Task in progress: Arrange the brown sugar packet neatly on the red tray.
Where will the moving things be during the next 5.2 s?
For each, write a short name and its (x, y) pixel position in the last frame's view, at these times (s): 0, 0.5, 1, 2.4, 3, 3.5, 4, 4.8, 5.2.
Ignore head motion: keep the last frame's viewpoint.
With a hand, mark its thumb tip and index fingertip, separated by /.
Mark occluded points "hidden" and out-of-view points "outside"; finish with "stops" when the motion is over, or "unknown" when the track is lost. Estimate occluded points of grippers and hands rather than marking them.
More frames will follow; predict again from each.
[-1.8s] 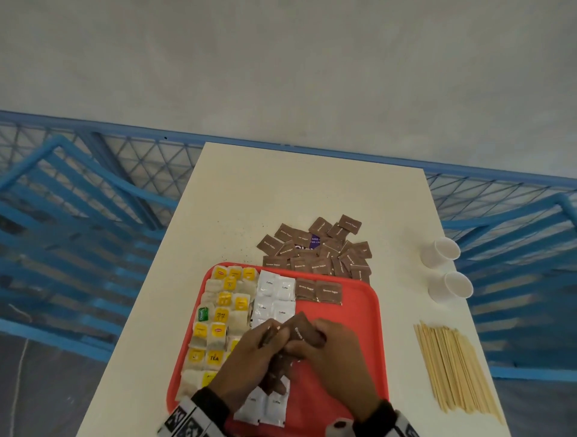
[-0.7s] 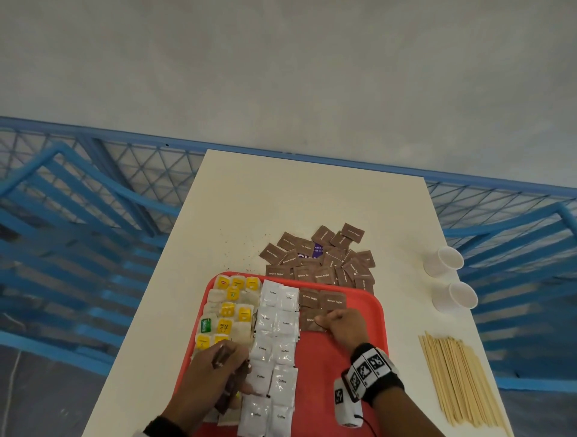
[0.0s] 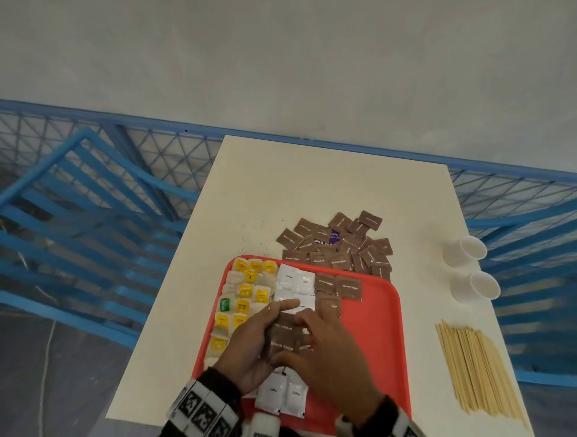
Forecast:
stack of brown sugar packets: (284, 336) (285, 343) (283, 347) (261, 354) (297, 349) (298, 369) hidden hidden hidden
brown sugar packet: hidden (289, 345) (303, 325) (327, 305) stops
brown sugar packet: hidden hidden hidden hidden (314, 332) (340, 350) (350, 379) (352, 308) (357, 308)
brown sugar packet: hidden hidden hidden hidden hidden hidden hidden (286, 361) (297, 334)
left hand: (276, 303)/(298, 305) (285, 306)/(301, 324) (297, 306)/(299, 319) (263, 314)/(282, 336) (306, 315)/(317, 321) (327, 336)/(325, 350) (339, 362)/(333, 369) (294, 327)/(298, 342) (288, 307)/(307, 309)
right hand: (273, 365)/(289, 333) (294, 356)/(301, 346) (303, 332)/(315, 350) (331, 306)/(343, 318) (324, 324)/(327, 333) (348, 320)/(340, 336) (340, 372)/(352, 369) (357, 306)/(363, 315) (341, 303)/(355, 320)

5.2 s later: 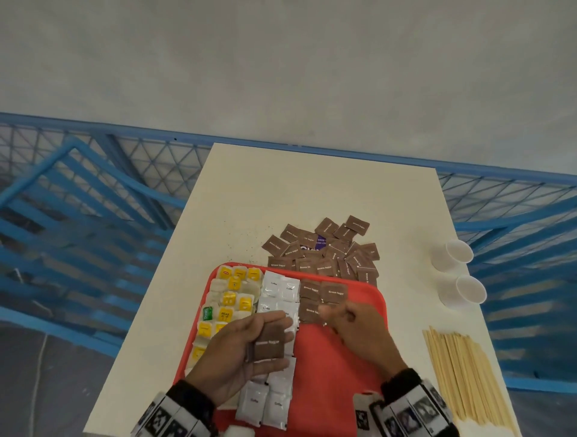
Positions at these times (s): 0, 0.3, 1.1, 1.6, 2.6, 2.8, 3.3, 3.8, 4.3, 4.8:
brown sugar packet: (269, 342) (290, 334) (321, 349) (339, 313) stops
stack of brown sugar packets: hidden hidden hidden hidden (365, 260) (360, 259) (371, 245) (306, 320) (270, 343) (259, 354)
left hand: (263, 315)/(284, 317) (280, 312)/(294, 320) (308, 359)/(301, 365) (291, 350)/(281, 360) (283, 313)/(278, 325) (281, 317)/(276, 327) (295, 299)/(291, 314) (296, 340)/(276, 343) (268, 338)/(284, 334) (260, 310)/(290, 331)
right hand: (319, 309)/(333, 328) (291, 343)/(299, 357) (326, 345)/(327, 351) (340, 315)/(349, 324) (357, 271)/(360, 249) (353, 273)/(357, 261) (360, 251)/(365, 244) (297, 316)/(298, 305) (271, 374)/(279, 358) (261, 378)/(276, 329)

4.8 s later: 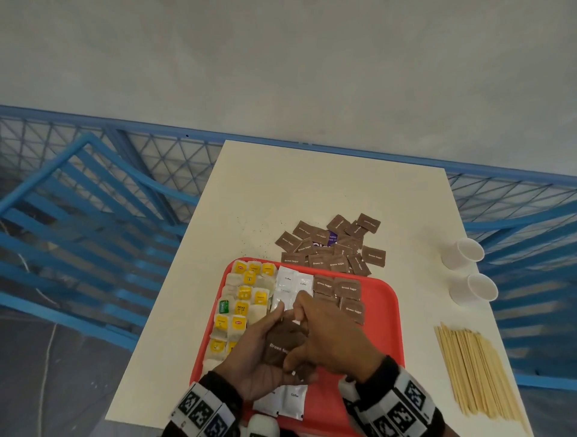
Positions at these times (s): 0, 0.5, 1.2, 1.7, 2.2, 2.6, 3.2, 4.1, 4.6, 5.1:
stack of brown sugar packets: (283, 344) (280, 346) (283, 350) (265, 358) (250, 358) (248, 345) (276, 353) (263, 357) (251, 358) (255, 343)
brown sugar packet: hidden hidden (324, 345) (333, 348) (324, 331) (323, 330) (325, 329) (327, 327) hidden hidden
brown sugar packet: hidden hidden hidden hidden hidden (256, 346) (305, 335) (325, 345) (323, 329) (324, 328)
left hand: (283, 302)/(313, 323) (279, 303)/(311, 324) (315, 340)/(300, 350) (296, 348)/(282, 357) (272, 338)/(272, 351) (253, 314)/(282, 323) (295, 326)/(298, 330) (272, 328)/(273, 339) (263, 331)/(264, 343) (260, 314)/(280, 323)
right hand: (285, 367)/(299, 321) (278, 361)/(270, 336) (324, 338)/(331, 338) (337, 352)/(340, 357) (328, 334)/(336, 350) (320, 332)/(343, 343) (315, 336)/(315, 341) (330, 349)/(339, 370) (330, 329)/(343, 339) (319, 348)/(343, 343)

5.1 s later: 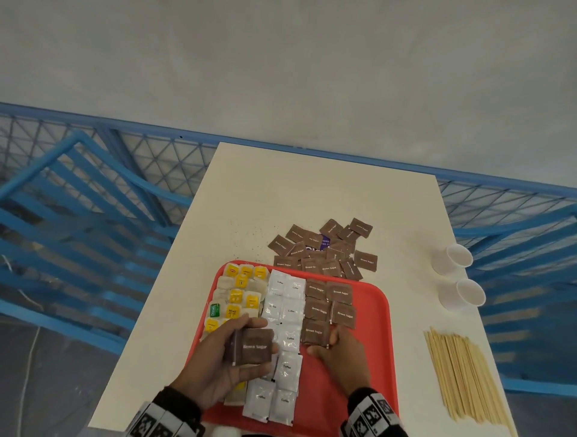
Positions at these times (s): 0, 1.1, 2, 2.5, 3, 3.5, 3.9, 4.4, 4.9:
stack of brown sugar packets: (245, 347) (293, 376) hidden hidden hidden hidden hidden hidden hidden
brown sugar packet: (255, 346) (333, 360) (343, 338) hidden hidden hidden (349, 335) (349, 335) hidden
brown sugar packet: hidden hidden (264, 372) (275, 352) (304, 353) (311, 345) (321, 396) (344, 348) (342, 339)
left hand: (251, 318)/(271, 327) (320, 351)/(309, 359) (282, 351)/(285, 354) (271, 322)/(293, 329) (303, 336)/(298, 345) (299, 346)/(301, 355) (320, 383)/(317, 385) (316, 368)/(309, 381) (291, 355)/(282, 366)
right hand: (310, 352)/(334, 347) (345, 349)/(345, 367) (347, 341)/(353, 350) (326, 334)/(343, 344) (314, 339)/(314, 342) (325, 340)/(324, 348) (324, 371)/(338, 381) (349, 345)/(350, 353) (346, 334)/(361, 348)

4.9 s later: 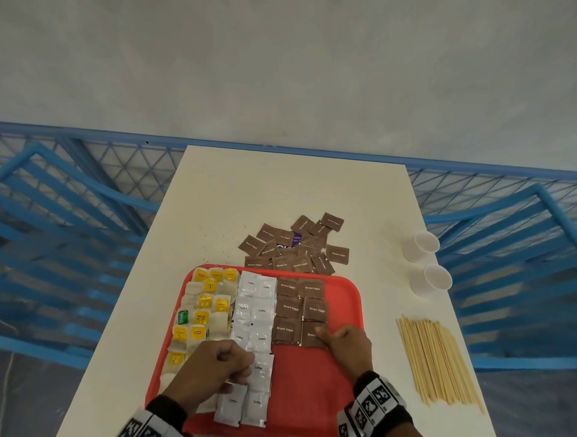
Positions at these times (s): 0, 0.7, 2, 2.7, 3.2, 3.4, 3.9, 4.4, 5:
stack of brown sugar packets: hidden hidden (277, 240) (249, 288) (243, 281) (239, 280) (262, 277) (250, 349) (255, 339)
small bunch of brown sugar packets: hidden hidden hidden (312, 244) (309, 258) (308, 252) (295, 260) (282, 348) hidden
left hand: (255, 356)/(248, 368) (246, 250)/(234, 258) (282, 233)/(281, 236) (260, 284)/(267, 278) (257, 276)/(255, 272) (255, 272)/(261, 268) (278, 255)/(284, 268) (260, 317)/(273, 326) (258, 304)/(278, 311)
right hand: (317, 330)/(333, 342) (316, 258)/(315, 256) (330, 242)/(325, 243) (310, 262)/(309, 234) (315, 267)/(307, 263) (317, 251)/(315, 251) (301, 265)/(301, 263) (280, 351)/(277, 336) (264, 342)/(279, 338)

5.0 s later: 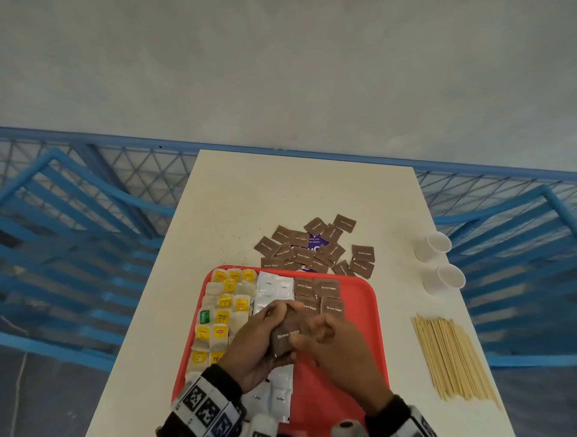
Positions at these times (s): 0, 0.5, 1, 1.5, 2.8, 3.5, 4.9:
stack of brown sugar packets: (283, 335) (269, 336) (266, 328) (269, 330) (240, 359) (257, 349) (258, 352)
brown sugar packet: (288, 335) (293, 320) (299, 320) (305, 319) (305, 355) stops
brown sugar packet: hidden hidden hidden hidden hidden (287, 334) (333, 358)
left hand: (286, 301)/(304, 309) (284, 295)/(297, 305) (294, 316)/(281, 329) (298, 314)/(292, 327) (260, 331)/(266, 345) (281, 333)/(277, 342) (274, 333)/(279, 332)
right hand: (292, 338)/(306, 335) (305, 324)/(312, 328) (309, 327)/(313, 326) (330, 300)/(327, 317) (309, 356)/(317, 369) (296, 317)/(294, 336) (335, 359)/(346, 372)

